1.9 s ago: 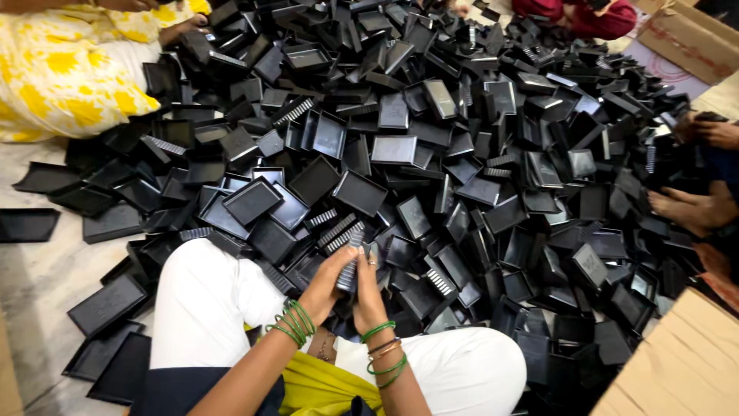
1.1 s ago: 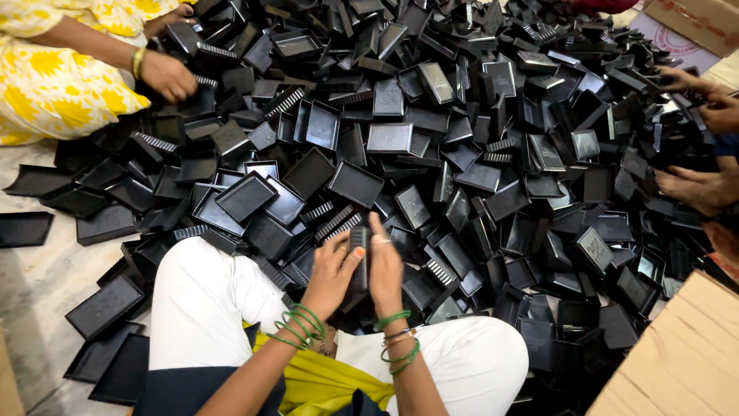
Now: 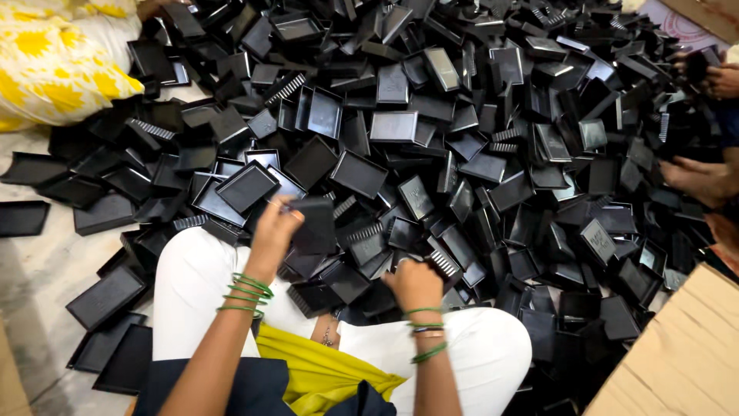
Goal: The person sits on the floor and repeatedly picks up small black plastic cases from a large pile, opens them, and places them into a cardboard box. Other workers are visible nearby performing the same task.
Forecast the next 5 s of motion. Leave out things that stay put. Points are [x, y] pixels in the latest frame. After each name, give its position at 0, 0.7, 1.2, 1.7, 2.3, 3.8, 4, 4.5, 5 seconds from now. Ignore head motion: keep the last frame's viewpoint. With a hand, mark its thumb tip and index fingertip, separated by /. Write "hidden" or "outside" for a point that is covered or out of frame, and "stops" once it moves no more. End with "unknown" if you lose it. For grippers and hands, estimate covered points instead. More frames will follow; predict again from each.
black plastic case half: [313, 225] [351, 246] [348, 245] [362, 256] hidden hidden hidden hidden hidden
black plastic case with ribbed edge: hidden hidden hidden hidden hidden [356, 260] [361, 265] [360, 259] [392, 270]
left hand: [301, 216]/[300, 205] [348, 237]/[344, 228] [352, 244]/[338, 220] [360, 268]/[354, 255] [289, 296]/[289, 272] [356, 250]/[331, 229] [360, 253]/[349, 231] [359, 255]/[352, 229] [381, 267]/[380, 254]
right hand: [385, 277]/[400, 274] [366, 247]/[375, 229] [362, 245]/[354, 225] [394, 233]/[386, 240] [659, 297]/[627, 276] [379, 238]/[355, 230] [384, 236]/[358, 232] [376, 241]/[367, 221] [420, 228]/[403, 255]

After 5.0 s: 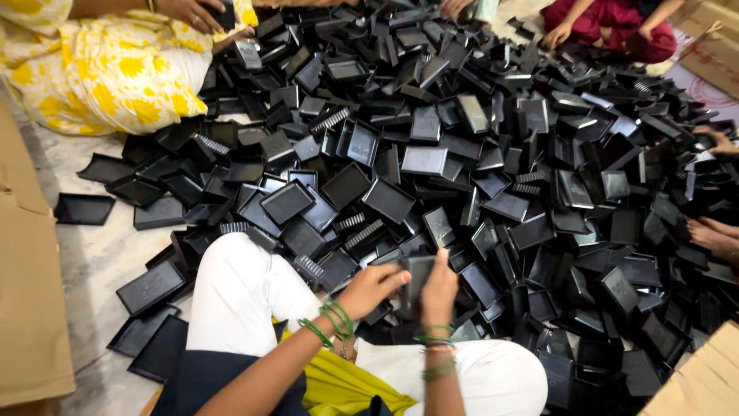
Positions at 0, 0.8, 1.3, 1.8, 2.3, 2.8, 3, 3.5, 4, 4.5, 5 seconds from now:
black plastic case half: hidden [366, 241] [384, 269] [374, 276] [382, 271] [367, 266] [373, 256] [388, 285] hidden hidden hidden
black plastic case half: hidden hidden hidden hidden hidden hidden hidden hidden [380, 306] [339, 251] [316, 241]
left hand: [410, 279]/[408, 267] [350, 224]/[345, 219] [358, 226]/[348, 223] [370, 252]/[367, 234] [360, 247]/[359, 230] [362, 256]/[363, 240] [365, 259]/[363, 239] [385, 285]/[379, 265] [375, 319]/[386, 296] [328, 238]/[331, 229] [296, 217]/[334, 220]
right hand: [446, 248]/[427, 273] [351, 261]/[376, 223] [397, 273]/[390, 241] [398, 264]/[399, 252] [406, 259]/[399, 237] [383, 256]/[381, 238] [386, 258]/[387, 235] [419, 263]/[404, 266] outside [438, 262]/[440, 261] [392, 261]/[394, 240]

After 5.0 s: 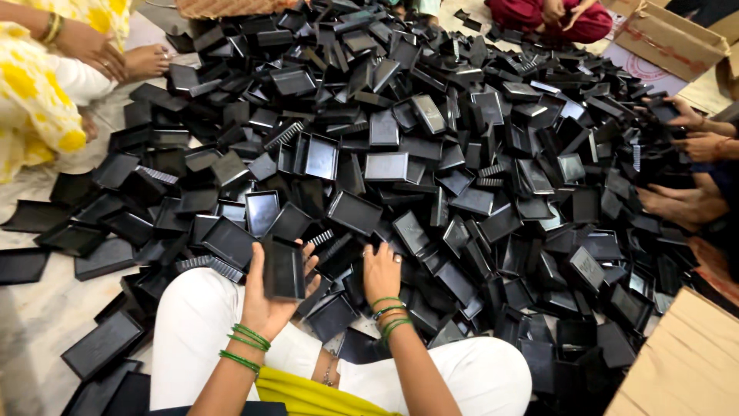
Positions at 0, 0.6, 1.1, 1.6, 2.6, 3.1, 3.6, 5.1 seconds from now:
black plastic case half: [283, 269] [303, 277] [343, 296] [345, 304] [410, 294] hidden hidden hidden
black plastic case half: hidden [353, 279] [356, 306] [354, 303] [417, 293] hidden hidden hidden
black plastic case half: hidden hidden hidden hidden hidden [298, 213] [303, 273] [385, 276]
black plastic case half: hidden hidden hidden hidden hidden hidden [355, 277] [392, 272]
left hand: [257, 247]/[299, 243] [281, 252]/[312, 253] [343, 279]/[335, 261] [348, 282]/[339, 255] [362, 272]/[364, 257] [301, 215]/[289, 204] [296, 241]/[312, 236] [342, 261]/[347, 254]
right hand: [369, 271]/[369, 250] [358, 273]/[374, 255] [361, 292]/[364, 272] [372, 282]/[354, 264] [452, 257]/[435, 272] [410, 274]/[398, 260] [350, 289]/[359, 265] [422, 269]/[410, 263]

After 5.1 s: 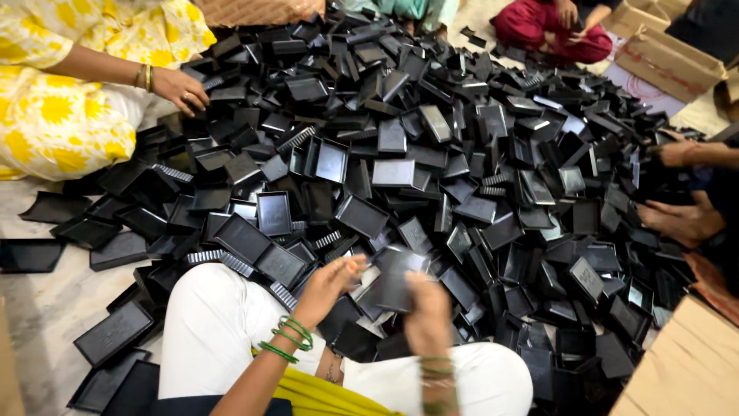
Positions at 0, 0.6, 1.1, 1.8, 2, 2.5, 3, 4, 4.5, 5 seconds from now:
black plastic case with ribbed edge: hidden hidden hidden [370, 260] [372, 268] [386, 283] [591, 339] hidden hidden hidden
black plastic case half: hidden hidden hidden hidden hidden hidden hidden [284, 254] [348, 292] [347, 277]
black plastic case half with ribbed edge: hidden hidden hidden hidden hidden hidden hidden [345, 276] [372, 271] [355, 274]
left hand: [348, 265]/[353, 258] [252, 241]/[216, 224] [284, 233]/[259, 218] [371, 266]/[359, 243] [370, 269]/[362, 249] [379, 283]/[368, 271] [384, 244]/[379, 230] [255, 224]/[296, 219] [359, 273]/[362, 265] [341, 263]/[340, 243]
right hand: [427, 275]/[415, 269] [417, 203]/[418, 187] [394, 225]/[403, 190] [390, 268]/[379, 251] [389, 269]/[382, 248] [408, 262]/[400, 256] [580, 305]/[582, 301] [335, 298]/[335, 284] [378, 273]/[357, 269] [353, 283]/[341, 268]

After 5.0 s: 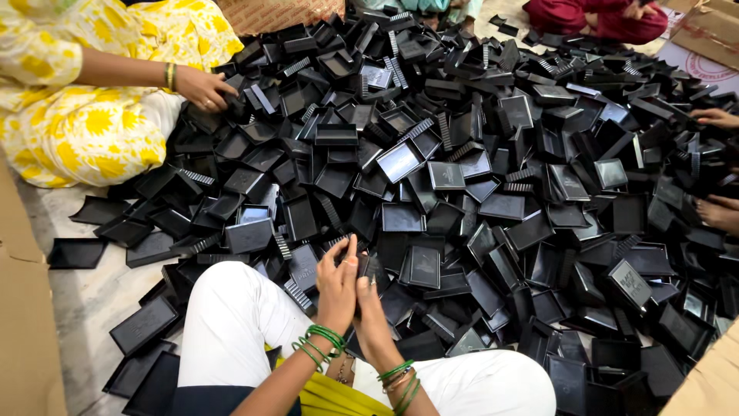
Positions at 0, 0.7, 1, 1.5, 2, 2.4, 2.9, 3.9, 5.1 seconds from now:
black plastic case half: [360, 275] [516, 283] hidden hidden hidden hidden hidden hidden hidden
black plastic case half with ribbed edge: [368, 273] [523, 282] hidden hidden hidden hidden hidden hidden hidden
black plastic case with ribbed edge: hidden hidden hidden [427, 260] [399, 260] [408, 267] [667, 338] hidden hidden
black plastic case half: hidden hidden hidden hidden hidden hidden hidden [347, 268] [378, 287]
black plastic case half: hidden hidden hidden hidden hidden hidden hidden [419, 273] [387, 292]
left hand: [354, 261]/[354, 241] [350, 266]/[357, 257] [318, 262]/[332, 253] [339, 256]/[336, 217] [398, 271]/[388, 243] [404, 280]/[390, 263] [348, 274]/[331, 262] [341, 249]/[353, 249] [372, 271]/[369, 253]
right hand: [366, 282]/[355, 266] [533, 296]/[514, 283] [593, 273]/[560, 256] [416, 262]/[436, 240] [410, 265]/[404, 242] [425, 257]/[425, 250] [643, 303]/[622, 303] [416, 278]/[422, 247] [389, 263]/[380, 246]

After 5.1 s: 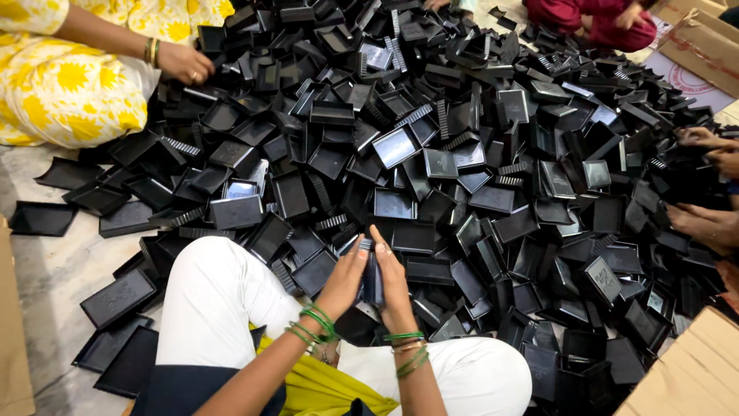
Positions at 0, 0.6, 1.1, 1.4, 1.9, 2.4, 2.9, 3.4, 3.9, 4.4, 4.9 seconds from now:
black plastic case half: [366, 273] [359, 260] [385, 269] hidden hidden hidden hidden hidden hidden hidden hidden
black plastic case half: [375, 277] [364, 261] [392, 269] hidden hidden hidden hidden hidden hidden hidden hidden
black plastic case half: hidden hidden hidden hidden hidden [314, 219] [353, 264] [323, 241] [314, 234] [354, 259] [358, 260]
black plastic case half with ribbed edge: hidden hidden hidden hidden hidden [416, 255] [443, 267] [412, 260] [412, 262] hidden hidden
left hand: [361, 256]/[358, 238] [368, 256]/[362, 234] [382, 268]/[378, 252] [325, 279]/[337, 255] [315, 289]/[318, 273] [291, 204]/[309, 188] [342, 235]/[369, 238] [318, 221]/[335, 215] [309, 216]/[325, 210] [355, 246]/[362, 234] [362, 254]/[363, 237]
right hand: [380, 249]/[371, 232] [384, 249]/[382, 231] [420, 244]/[415, 243] outside [395, 274]/[403, 245] [415, 268]/[425, 256] [464, 252]/[444, 239] [428, 252]/[434, 242] [441, 279]/[461, 267] [396, 253]/[403, 235] [400, 249]/[382, 241]

